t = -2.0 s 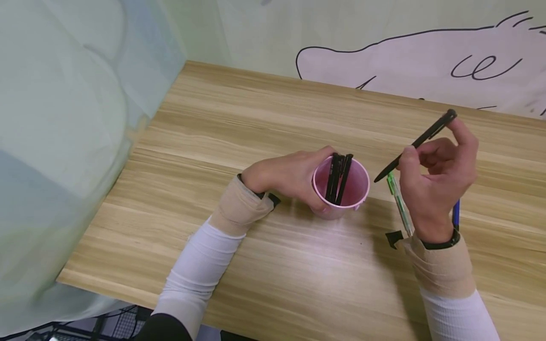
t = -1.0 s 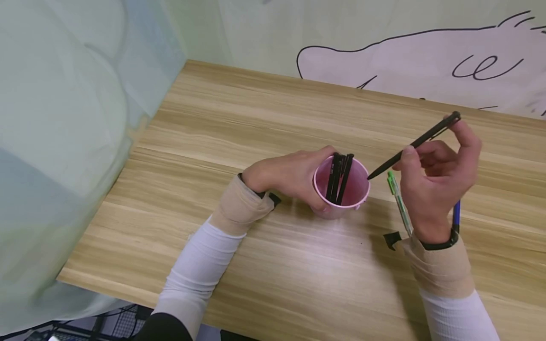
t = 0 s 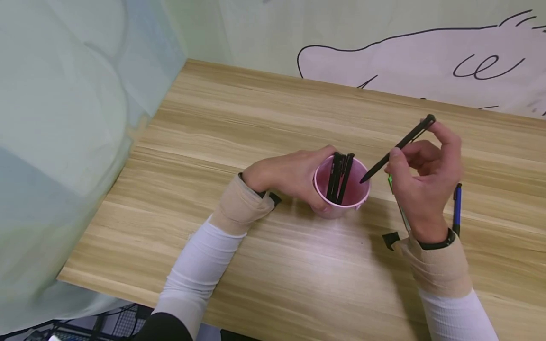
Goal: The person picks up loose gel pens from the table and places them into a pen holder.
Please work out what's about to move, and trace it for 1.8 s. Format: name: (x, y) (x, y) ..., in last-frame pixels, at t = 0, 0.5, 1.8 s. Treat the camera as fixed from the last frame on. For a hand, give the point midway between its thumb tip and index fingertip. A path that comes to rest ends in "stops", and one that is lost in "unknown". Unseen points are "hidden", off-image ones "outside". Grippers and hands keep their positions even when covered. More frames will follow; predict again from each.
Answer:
black gel pen: (398, 149) (352, 177) (352, 177)
right hand: (397, 137) (381, 142) (368, 149)

